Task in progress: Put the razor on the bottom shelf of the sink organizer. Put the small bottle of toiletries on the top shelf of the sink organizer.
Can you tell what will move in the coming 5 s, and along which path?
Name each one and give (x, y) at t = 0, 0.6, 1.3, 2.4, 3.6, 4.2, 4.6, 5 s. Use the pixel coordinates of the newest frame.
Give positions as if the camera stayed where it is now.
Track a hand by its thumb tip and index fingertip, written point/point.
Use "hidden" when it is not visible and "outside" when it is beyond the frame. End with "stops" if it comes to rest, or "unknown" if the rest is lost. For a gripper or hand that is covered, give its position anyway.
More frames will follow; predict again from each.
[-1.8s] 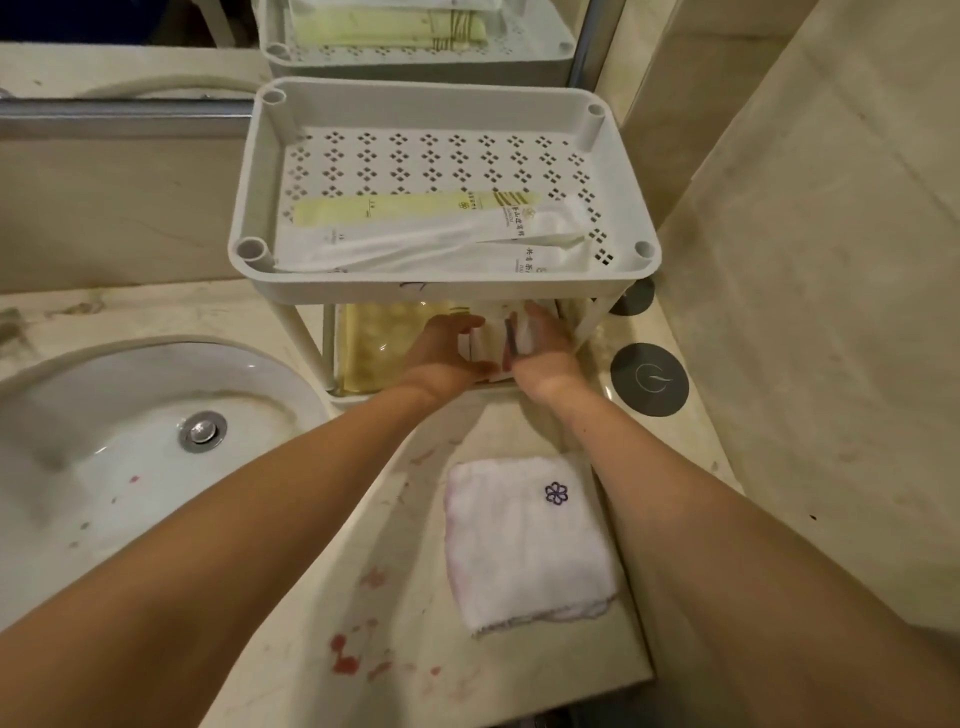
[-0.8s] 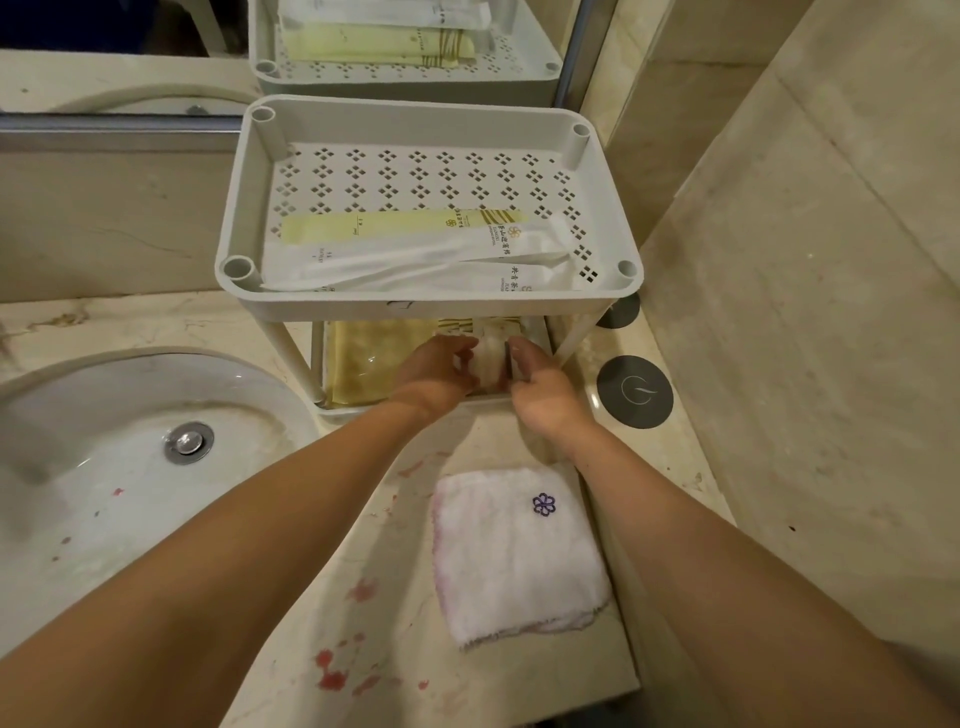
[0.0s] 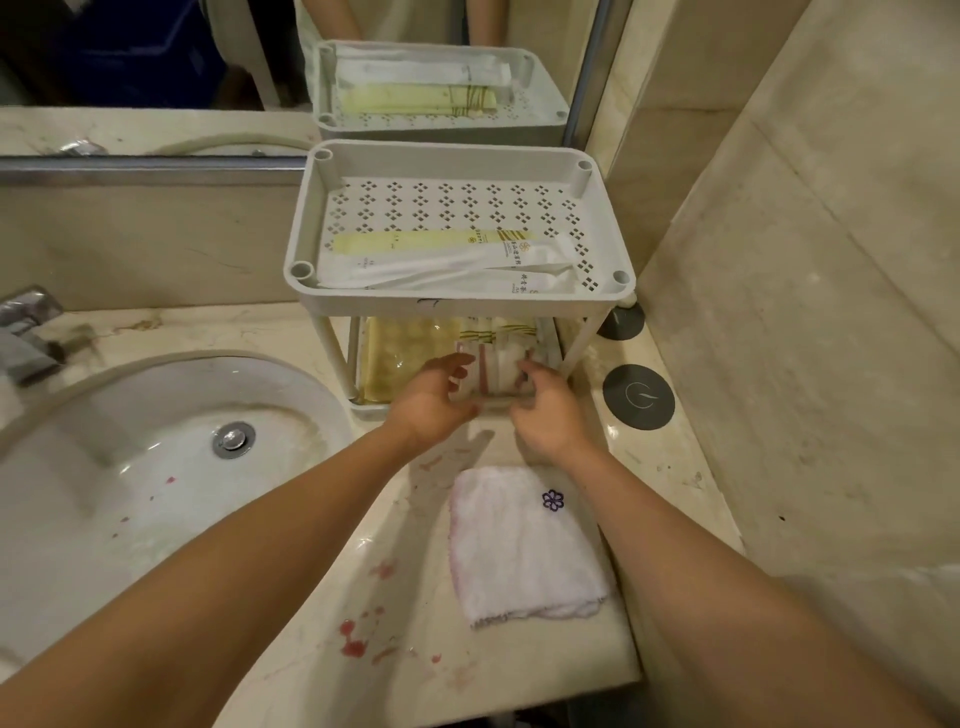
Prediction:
left hand: (482, 403)/(470, 354) (341, 478)/(317, 423) outside unknown
right hand: (514, 406)/(516, 363) (377, 472)/(374, 411) outside unknown

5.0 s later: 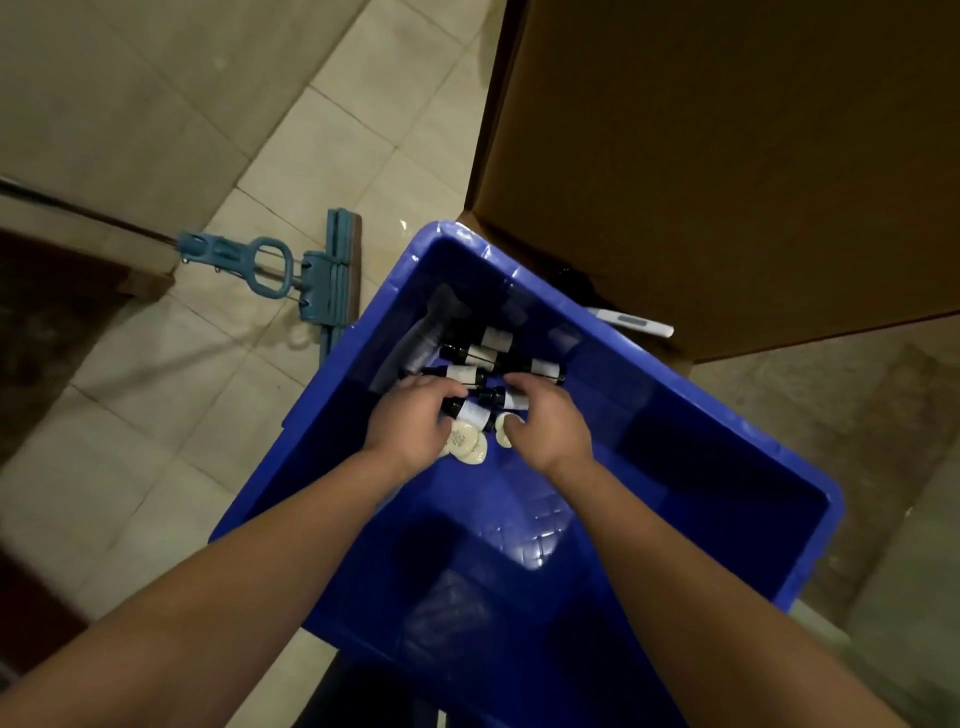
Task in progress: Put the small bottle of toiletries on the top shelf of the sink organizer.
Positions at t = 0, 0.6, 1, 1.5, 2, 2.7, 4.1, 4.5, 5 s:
small dark bottle with white label: (471, 413) (471, 413) (486, 435) (547, 488) (665, 600) outside hidden hidden hidden
small dark bottle with white label: (507, 399) (498, 415) (519, 433) (590, 524) outside outside hidden hidden hidden
left hand: (444, 412)/(462, 382) (443, 429)/(459, 401) (492, 434)/(476, 415) (573, 449)/(554, 470) (748, 581)/(714, 595) outside unknown
right hand: (514, 415)/(510, 369) (511, 423)/(504, 397) (513, 438)/(511, 427) (593, 478)/(565, 491) (788, 669)/(740, 672) outside unknown

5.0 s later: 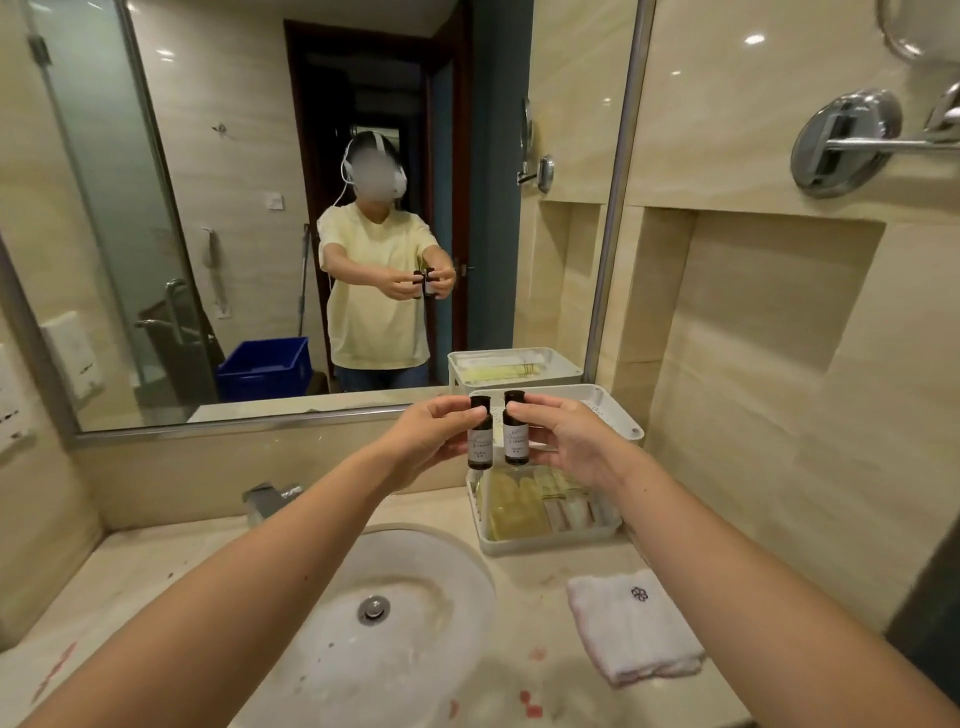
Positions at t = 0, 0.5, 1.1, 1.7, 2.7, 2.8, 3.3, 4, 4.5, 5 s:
small dark bottle with white label: (480, 434) (509, 378) (488, 392) (482, 395) (487, 394) (487, 394) (487, 394) hidden hidden hidden
small dark bottle with white label: (516, 429) (539, 363) (514, 370) (507, 375) hidden hidden (510, 389) hidden hidden hidden
left hand: (486, 411)/(492, 406) (512, 363)/(510, 359) (491, 381)/(487, 375) (484, 382)/(478, 373) (467, 413)/(449, 385) (456, 424)/(437, 396) (343, 543)/(312, 514) outside unknown
right hand: (504, 410)/(501, 400) (522, 360)/(519, 355) (501, 379)/(500, 371) (494, 384)/(491, 372) (493, 405)/(478, 382) (482, 415)/(465, 390) (389, 528)/(359, 500) outside unknown

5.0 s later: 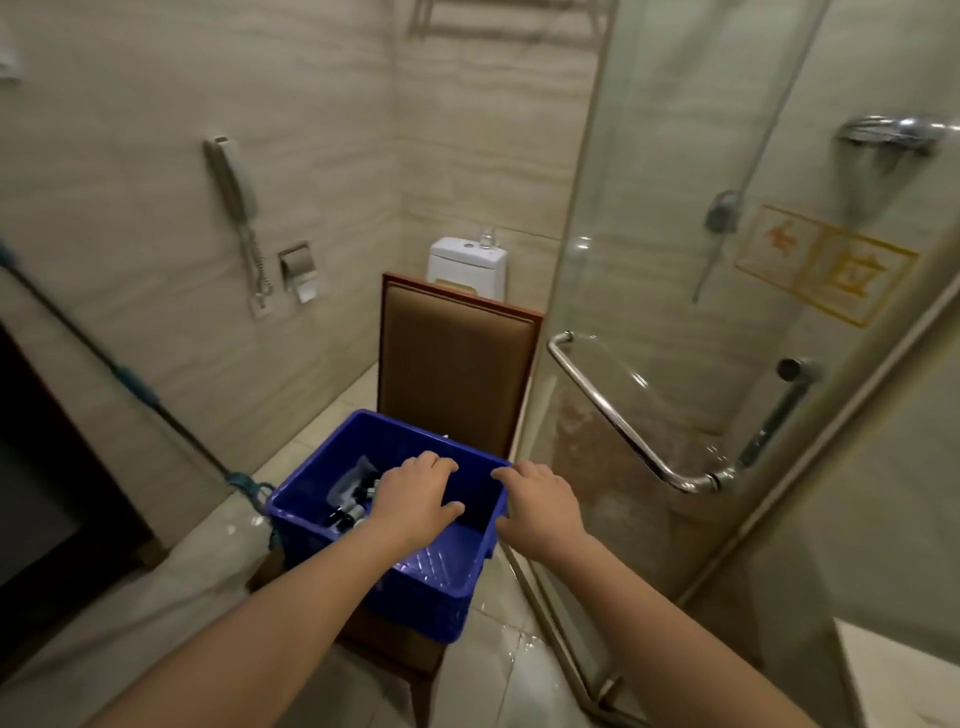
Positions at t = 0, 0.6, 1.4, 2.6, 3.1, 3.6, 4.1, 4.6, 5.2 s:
small dark bottle with white label: hidden hidden (377, 436) (394, 486) (401, 489) (413, 475) (441, 447) (476, 457) (559, 537)
small dark bottle with white label: (412, 486) (412, 486) (412, 486) (403, 497) (414, 501) (427, 485) (453, 460) (490, 474) (573, 572)
left hand: (466, 498)/(457, 455) (392, 479)/(376, 449) (380, 446)/(376, 432) (388, 484)/(390, 480) (398, 489)/(396, 483) (413, 469)/(400, 482) (450, 435)/(448, 444) (491, 441)/(491, 449) (586, 530)/(581, 543)
right hand: (493, 510)/(490, 466) (432, 476)/(421, 444) (410, 456)/(409, 439) (410, 499)/(410, 492) (407, 500)/(416, 501) (426, 471)/(426, 479) (451, 443)/(446, 450) (497, 455)/(489, 461) (579, 542)/(576, 549)

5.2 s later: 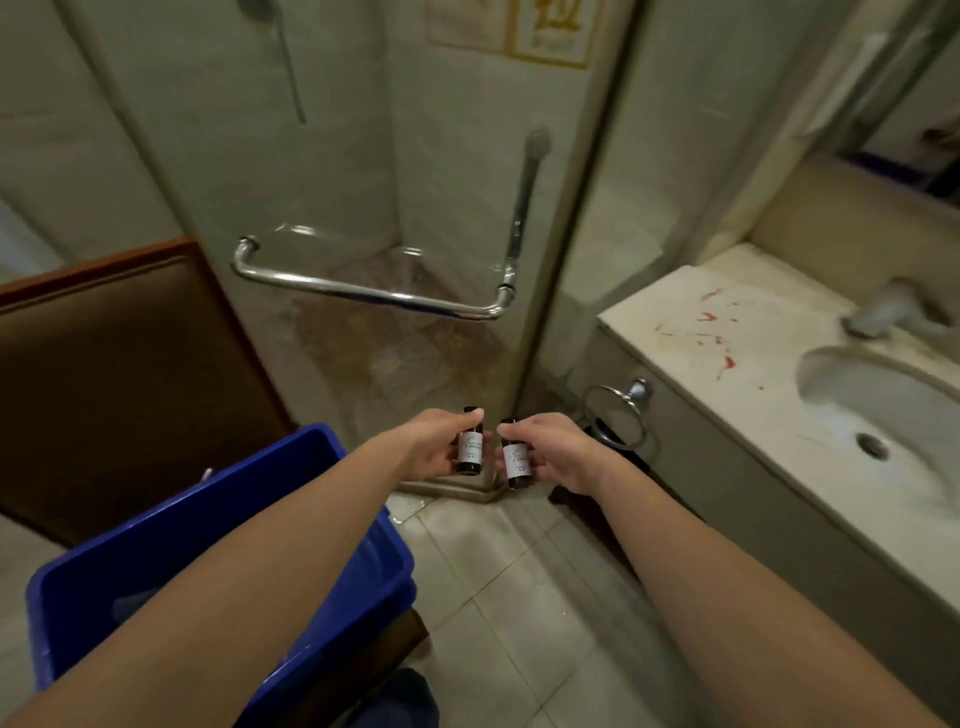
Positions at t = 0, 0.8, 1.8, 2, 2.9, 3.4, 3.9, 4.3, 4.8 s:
small dark bottle with white label: (470, 443) (861, 463) outside outside outside outside outside outside outside
small dark bottle with white label: (516, 456) outside outside outside outside outside outside outside outside
left hand: (484, 415)/(487, 428) (896, 441)/(902, 436) outside outside outside outside outside outside outside
right hand: (497, 431)/(497, 438) (935, 467)/(957, 464) outside outside outside outside outside outside outside

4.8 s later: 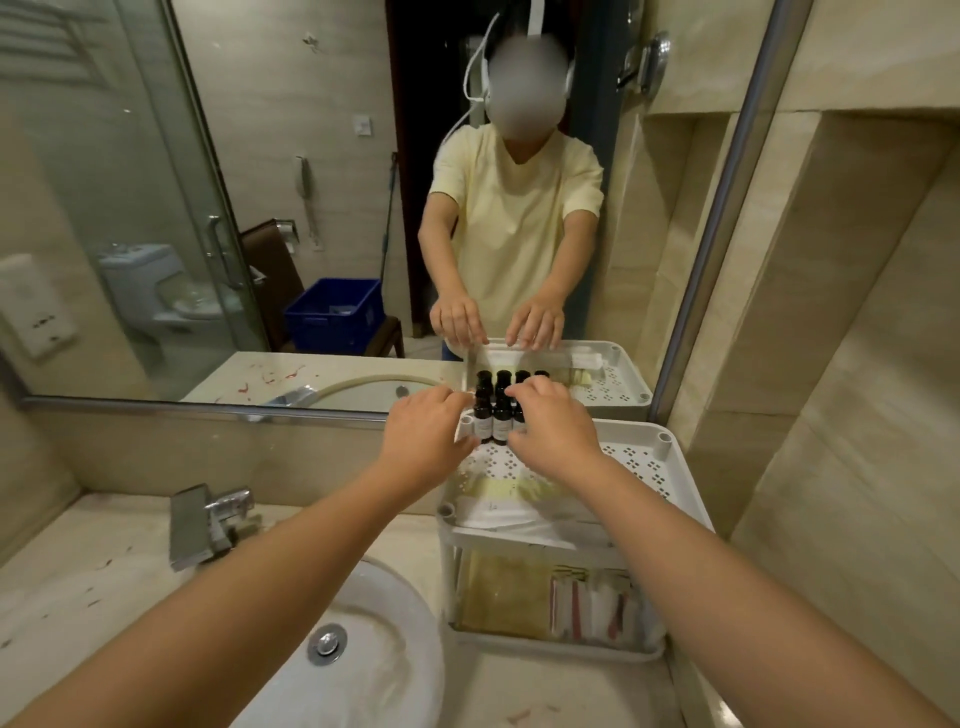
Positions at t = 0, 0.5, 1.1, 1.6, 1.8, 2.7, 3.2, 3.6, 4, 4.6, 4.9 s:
left hand: (482, 427)/(473, 391) (294, 528)/(276, 471) outside unknown
right hand: (512, 425)/(507, 383) (328, 518)/(326, 465) outside unknown

